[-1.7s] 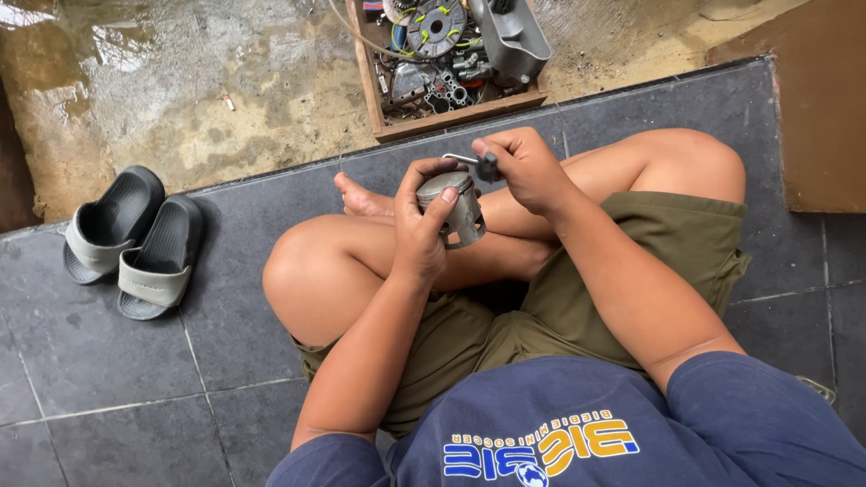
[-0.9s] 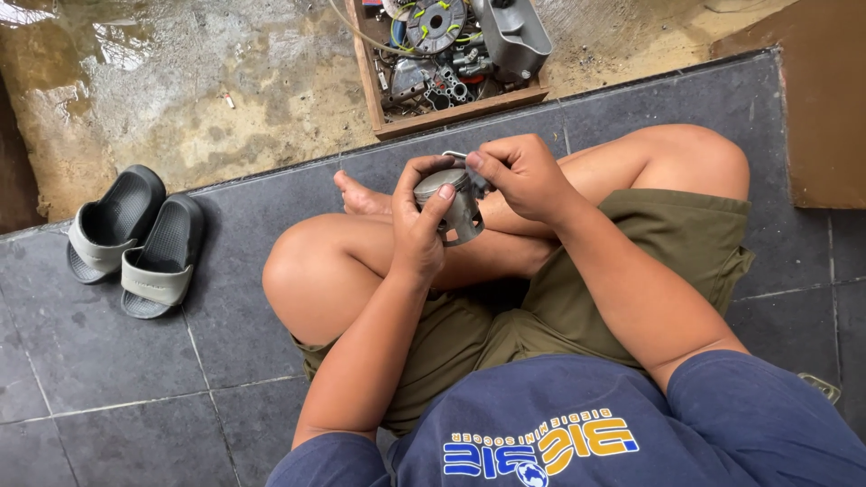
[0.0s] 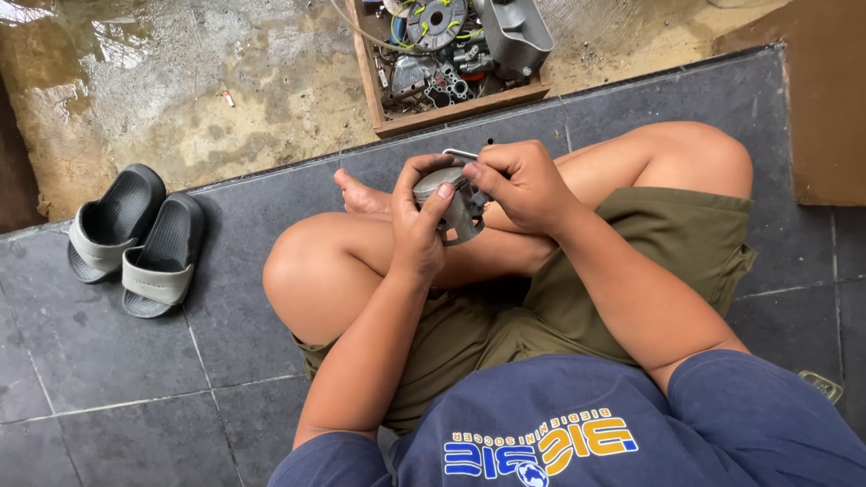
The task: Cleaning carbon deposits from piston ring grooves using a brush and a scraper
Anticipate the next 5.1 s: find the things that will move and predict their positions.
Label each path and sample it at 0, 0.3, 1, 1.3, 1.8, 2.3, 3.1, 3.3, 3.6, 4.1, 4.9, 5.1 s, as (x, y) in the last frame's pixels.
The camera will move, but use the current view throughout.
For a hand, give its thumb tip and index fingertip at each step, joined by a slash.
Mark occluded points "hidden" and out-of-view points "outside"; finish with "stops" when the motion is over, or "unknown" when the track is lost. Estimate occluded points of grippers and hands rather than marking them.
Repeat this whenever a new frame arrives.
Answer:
black toothbrush-style brush: (479, 193) (480, 171) (491, 180) (499, 178) (475, 165) (483, 172) (470, 146) (462, 166) (465, 154) (464, 163) (460, 173) (457, 165)
left hand: (447, 185)/(446, 161) (446, 185)/(444, 161) (448, 183)/(447, 161) (448, 183)/(447, 161) (451, 182)/(449, 162) (453, 184)/(450, 159) (443, 183)/(440, 158) (437, 185)/(433, 160) (462, 191)/(445, 162) (452, 191)/(437, 155) (431, 179)/(430, 158) (430, 178)/(428, 159)
right hand: (465, 162)/(496, 200) (474, 145)/(502, 180) (472, 154)/(500, 194) (479, 150)/(514, 186) (486, 135)/(514, 179) (474, 148)/(502, 186) (484, 138)/(476, 153) (477, 176)/(470, 175) (476, 165)/(478, 177) (471, 180)/(483, 194) (465, 187)/(482, 204) (461, 180)/(478, 197)

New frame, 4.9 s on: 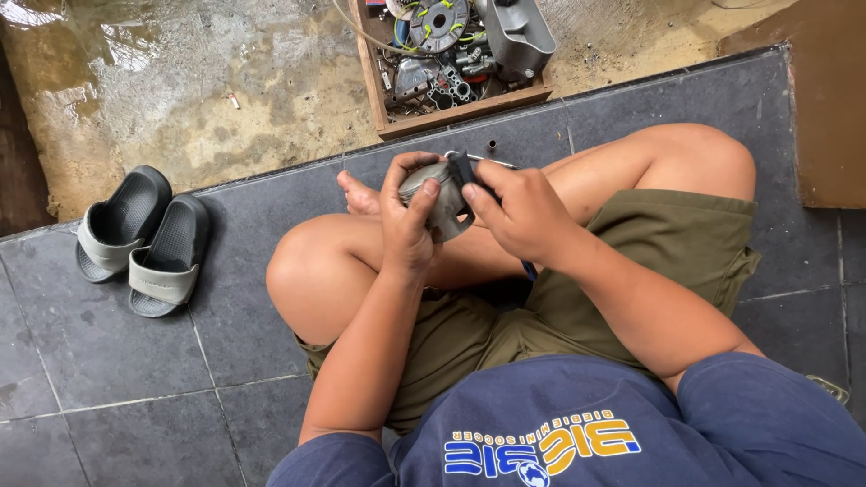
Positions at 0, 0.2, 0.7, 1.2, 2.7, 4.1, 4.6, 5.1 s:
grey metal piston: (440, 202) (440, 202) (437, 199) (432, 193) (440, 202) (449, 199) (410, 197) (385, 204)
black toothbrush-style brush: (461, 172) (458, 164) (453, 151) (460, 175) (465, 175) (469, 157) (449, 177) (423, 154)
left hand: (432, 178)/(431, 157) (431, 177)/(430, 158) (433, 174)/(427, 154) (444, 174)/(426, 150) (446, 183)/(436, 157) (457, 176)/(445, 151) (423, 175)/(415, 145) (396, 189)/(387, 159)
right hand: (467, 187)/(484, 203) (462, 180)/(480, 197) (459, 168)/(476, 184) (464, 189)/(480, 206) (465, 187)/(479, 205) (474, 172)/(485, 193) (448, 194)/(460, 213) (426, 173)/(422, 169)

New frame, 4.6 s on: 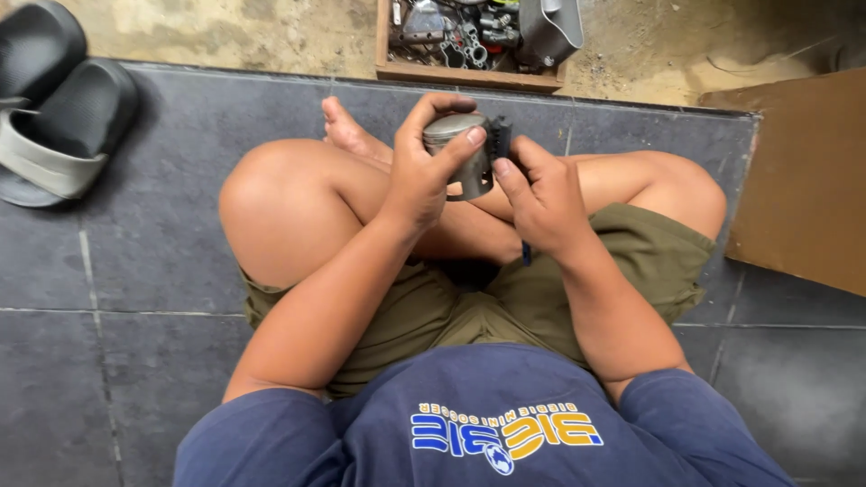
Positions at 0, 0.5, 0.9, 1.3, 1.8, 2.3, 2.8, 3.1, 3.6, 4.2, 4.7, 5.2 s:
grey metal piston: (460, 156) (430, 159) (454, 156) (462, 162) (461, 172) (454, 177) (457, 179) (453, 163) (473, 182) (477, 189) (463, 177) (473, 180)
black toothbrush-style brush: (501, 142) (473, 115) (500, 109) (499, 104) (492, 121) (494, 144) (485, 129) (491, 150) (500, 144) (505, 142) (499, 162) (501, 158)
left hand: (485, 132)/(473, 103) (449, 143)/(440, 112) (474, 139)/(464, 105) (480, 144)/(469, 112) (476, 155)/(466, 127) (464, 157)/(464, 139) (472, 151)/(464, 122) (458, 132)/(456, 110) (471, 145)/(477, 131) (463, 162)/(482, 135) (459, 153)/(459, 116) (490, 157)/(480, 125)
right hand: (498, 159)/(502, 183) (475, 136)/(466, 132) (500, 127)/(493, 131) (499, 125)/(496, 126) (492, 137)/(495, 146) (492, 160)/(503, 172) (490, 142)/(493, 168) (490, 166)/(498, 186) (503, 158)/(508, 178) (507, 158)/(514, 179) (500, 176)/(506, 199) (497, 175)/(509, 196)

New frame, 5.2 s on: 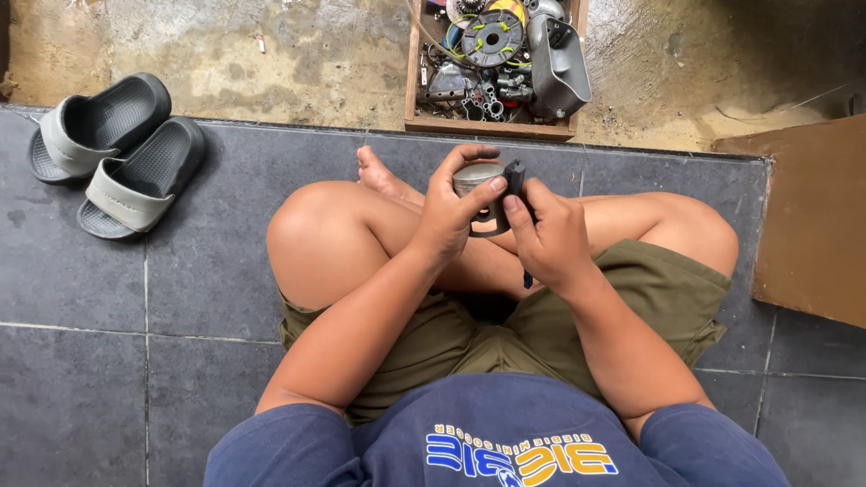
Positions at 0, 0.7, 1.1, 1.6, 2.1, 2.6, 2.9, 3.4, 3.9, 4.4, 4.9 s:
grey metal piston: (483, 199) (472, 193) (474, 193) (484, 197) (481, 197) (470, 190) (469, 185) (477, 193) (482, 196) (468, 188) (480, 201)
black toothbrush-style brush: (514, 181) (500, 196) (504, 190) (511, 163) (511, 171) (489, 196) (492, 190) (498, 171) (505, 160) (501, 195) (512, 165)
left hand: (504, 179)/(494, 151) (482, 165)/(476, 144) (465, 163)/(475, 145) (484, 159)/(497, 148) (499, 171)/(493, 150) (469, 152)/(477, 148) (462, 148)/(476, 149) (486, 158)/(487, 157) (492, 163)/(494, 161) (488, 163)/(479, 144) (499, 177)/(493, 156)
right hand: (510, 195)/(517, 217) (495, 211)/(507, 232) (500, 205)/(512, 225) (505, 179)/(514, 201) (502, 186)/(508, 205) (484, 211)/(499, 230) (484, 204)/(501, 223) (490, 187)/(507, 205) (500, 176)/(513, 196) (495, 211)/(505, 229) (510, 181)/(512, 203)

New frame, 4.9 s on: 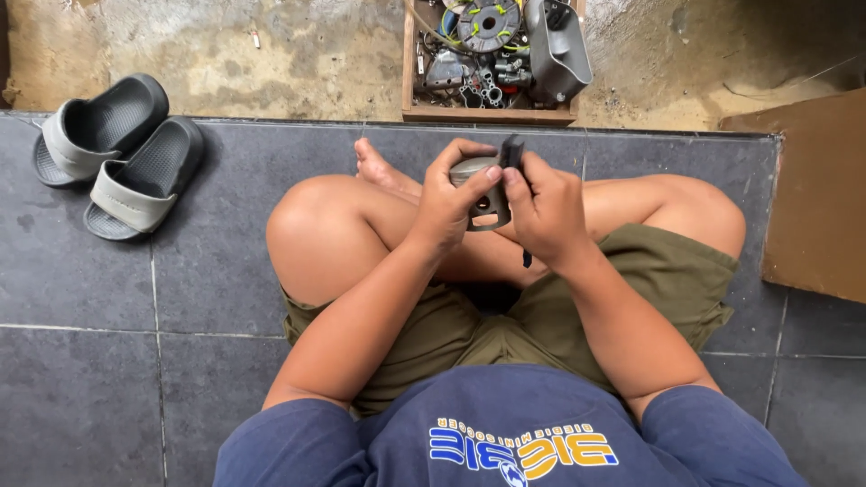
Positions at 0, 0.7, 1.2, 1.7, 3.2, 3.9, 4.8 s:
black toothbrush-style brush: (511, 156) (508, 163) (510, 169) (507, 172) (520, 156) (519, 157) (509, 178)
left hand: (500, 169)/(493, 148) (489, 169)/(486, 148) (486, 168)/(485, 147) (482, 166)/(481, 143) (494, 183)/(499, 157) (491, 180)/(498, 155) (470, 159)/(477, 130)
right hand: (509, 172)/(514, 194) (504, 178)/(512, 200) (505, 183)/(512, 208) (504, 187)/(514, 209) (520, 166)/(518, 205) (518, 168)/(513, 199) (508, 190)/(508, 216)

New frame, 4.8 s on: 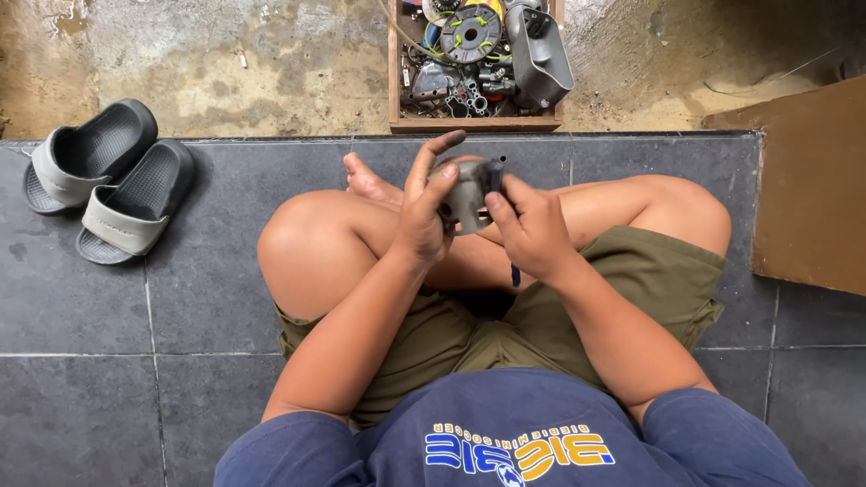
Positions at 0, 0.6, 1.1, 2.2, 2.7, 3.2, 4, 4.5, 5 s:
black toothbrush-style brush: (491, 180) (495, 155) (487, 182) (490, 171) (493, 147) (488, 183) (491, 173) (497, 157) (486, 183)
left hand: (451, 164)/(458, 134) (487, 178)/(476, 154) (454, 165)/(452, 141) (467, 172)/(461, 142) (461, 166)/(459, 141) (462, 165)/(450, 133) (469, 171)/(460, 140) (481, 180)/(474, 148) (463, 169)/(454, 140)
right hand: (490, 192)/(493, 217) (495, 170)/(498, 194) (485, 195)/(498, 222) (488, 185)/(500, 209) (493, 161)/(506, 187) (485, 197)/(501, 218) (488, 188)/(501, 212) (494, 172)/(506, 199) (482, 196)/(497, 222)

